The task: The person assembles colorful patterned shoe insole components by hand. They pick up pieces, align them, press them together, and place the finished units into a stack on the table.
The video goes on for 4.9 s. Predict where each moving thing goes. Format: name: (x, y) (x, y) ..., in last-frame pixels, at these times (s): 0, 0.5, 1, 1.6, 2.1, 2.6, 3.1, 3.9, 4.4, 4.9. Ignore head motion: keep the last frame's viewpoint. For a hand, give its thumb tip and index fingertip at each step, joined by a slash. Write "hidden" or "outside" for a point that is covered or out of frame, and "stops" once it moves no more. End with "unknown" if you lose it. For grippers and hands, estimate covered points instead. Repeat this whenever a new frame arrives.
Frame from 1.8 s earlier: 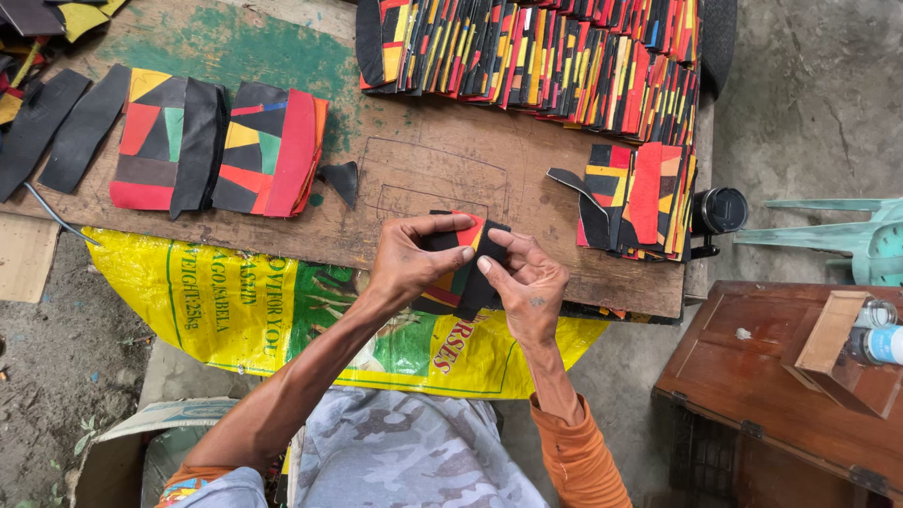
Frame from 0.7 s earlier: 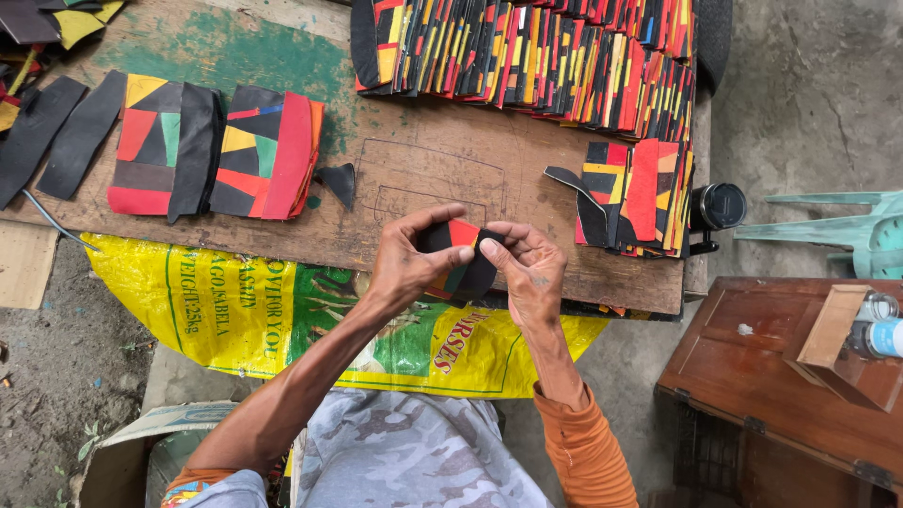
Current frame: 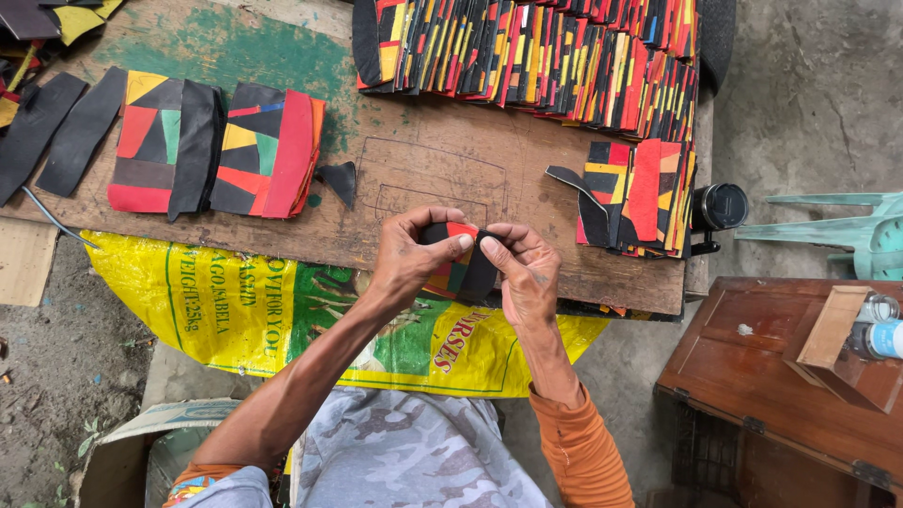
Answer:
multicolored patchwork leather panel with black edge strip: (457, 265) (457, 265) (453, 226) (456, 218) (458, 213) (460, 199) (463, 205) (464, 211) (463, 217) (460, 222)
small black triangular scrap: (340, 181) (340, 181) (340, 181) (340, 181) (350, 169) (388, 177) hidden hidden hidden hidden
left hand: (467, 240)/(461, 221) (467, 239)/(460, 224) (450, 196)/(436, 143) (446, 219)/(450, 171) (349, 182)/(351, 156) (411, 169)/(397, 173) (473, 160)/(458, 171) (471, 177)/(452, 189) (474, 167)/(459, 182) (473, 164)/(459, 176)
right hand: (488, 247)/(494, 231) (483, 245)/(492, 234) (498, 198)/(498, 178) (469, 225)/(472, 181) (493, 215)/(490, 196) (474, 226)/(474, 213) (481, 207)/(482, 195) (482, 206)/(485, 195) (482, 208)/(484, 197) (484, 208)/(488, 203)

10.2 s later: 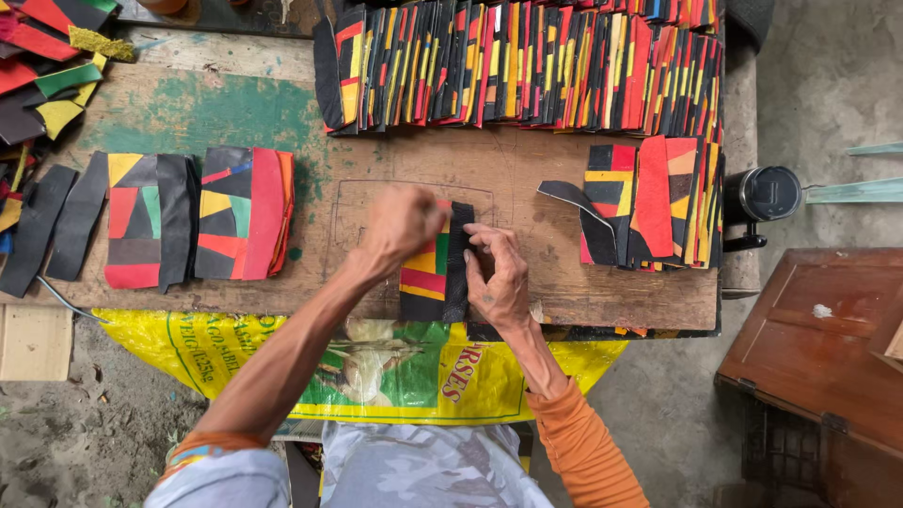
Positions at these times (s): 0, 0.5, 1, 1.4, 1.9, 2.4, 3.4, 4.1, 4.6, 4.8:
multicolored patchwork leather panel with black edge strip: (436, 262) (437, 263) (444, 258) (444, 259) (443, 254) (439, 255) (501, 291) (431, 399) (445, 397) (459, 386)
small black triangular scrap: hidden hidden hidden hidden hidden hidden (381, 360) (301, 419) (313, 418) (333, 395)
left hand: (429, 170)/(415, 185) (374, 222)/(367, 239) (436, 235)/(419, 245) (443, 240)/(427, 243) (438, 240)/(422, 250) (348, 190)/(334, 220) (389, 366)/(401, 354) (296, 419)/(315, 404) (319, 421)/(340, 408) (337, 404)/(356, 382)
right hand: (469, 251)/(473, 237) (469, 252)/(468, 239) (463, 260)/(461, 241) (464, 257)/(462, 239) (466, 258)/(461, 240) (465, 257)/(461, 241) (536, 332)/(543, 276) (487, 447)/(513, 369) (503, 429)/(521, 365) (513, 426)/(533, 370)

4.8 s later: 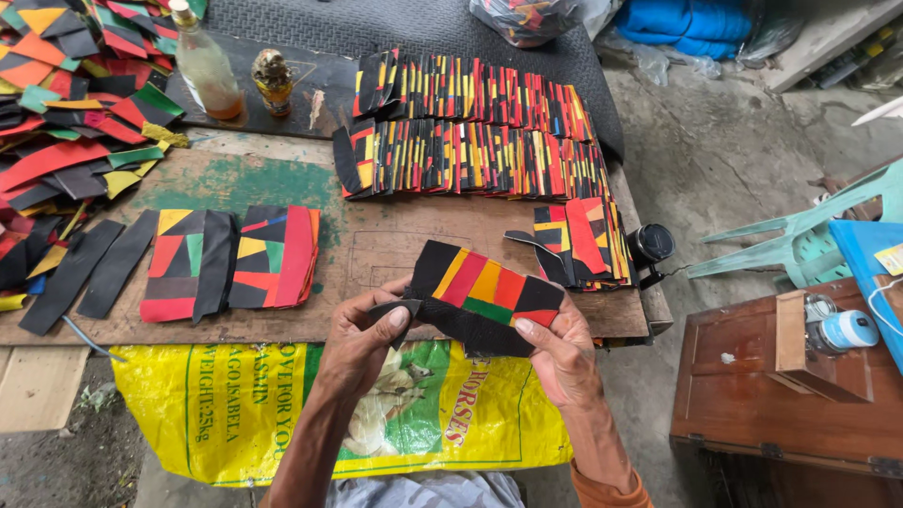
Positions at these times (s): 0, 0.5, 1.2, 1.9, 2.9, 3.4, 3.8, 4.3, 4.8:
multicolored patchwork leather panel with black edge strip: (483, 299) (484, 294) (486, 277) (432, 275) (425, 271) (427, 271) (425, 275) (427, 267) (433, 264)
small black triangular scrap: (394, 316) (401, 300) (414, 283) (370, 259) hidden hidden hidden hidden (423, 206)
left hand: (399, 318)/(409, 310) (409, 296)/(417, 288) (421, 286)/(422, 284) (377, 262)/(358, 262) (437, 258)/(426, 265) (437, 257)/(424, 271) (437, 259)/(425, 269) (438, 254)/(431, 264) (428, 209)/(420, 217)
right hand: (523, 329)/(528, 288) (522, 310)/(525, 273) (527, 292)/(529, 263) (469, 279)/(470, 257) (454, 276)/(454, 266) (455, 275)/(454, 263) (453, 274)/(454, 262) stops

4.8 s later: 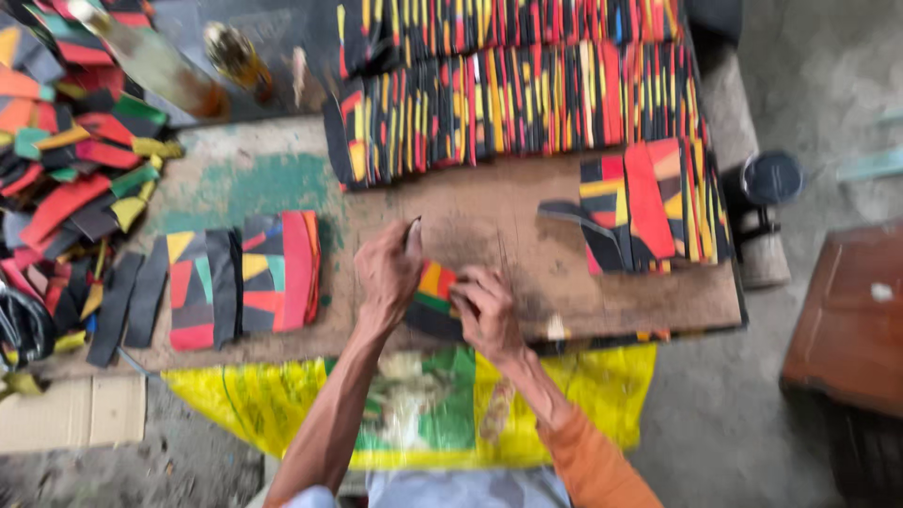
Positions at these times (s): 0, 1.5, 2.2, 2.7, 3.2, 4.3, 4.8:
multicolored patchwork leather panel with black edge strip: (433, 298) (426, 305) (431, 289) (426, 302) (411, 316) stops
small black triangular scrap: (413, 229) (353, 252) (371, 295) (368, 360) (368, 332) hidden hidden
left hand: (419, 233)/(413, 241) (365, 251)/(358, 263) (381, 281)/(378, 289) (368, 345)/(374, 351) (371, 329)/(375, 330) (412, 292)/(402, 301) (412, 298)/(404, 309)
right hand: (459, 298)/(457, 290) (468, 288)/(456, 275) (481, 339)/(477, 332) (447, 267)/(451, 246) (449, 389)/(448, 370) (425, 308)/(426, 301) (426, 310)/(427, 304)

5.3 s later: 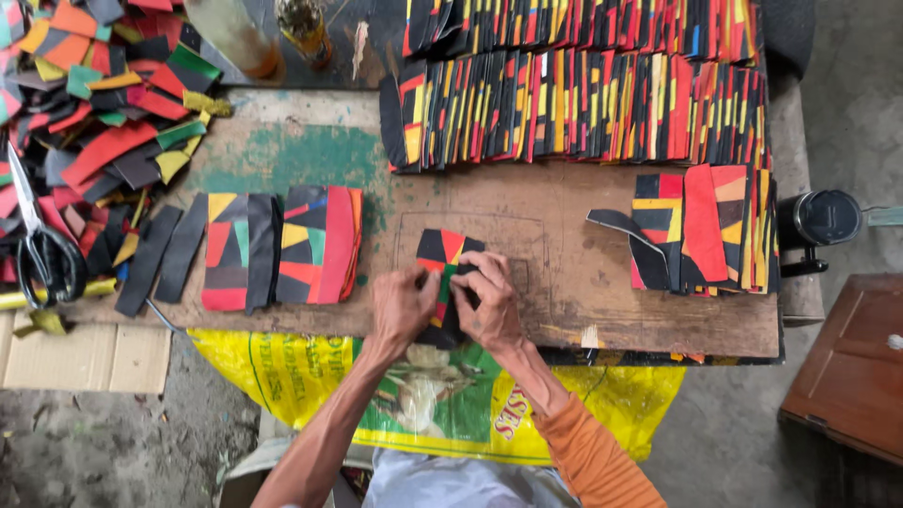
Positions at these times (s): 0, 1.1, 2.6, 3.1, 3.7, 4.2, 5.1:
small black triangular scrap: hidden hidden hidden (384, 271) (452, 234) hidden hidden
left hand: (439, 264)/(428, 273) (433, 266)/(419, 266) (441, 219)/(428, 230) (388, 255)/(379, 266) (457, 230)/(449, 237) stops
right hand: (455, 280)/(458, 273) (455, 281)/(458, 274) (462, 271)/(456, 255) (459, 264)/(464, 235) (469, 267)/(462, 254) (474, 265)/(470, 253) (474, 266)/(472, 256)

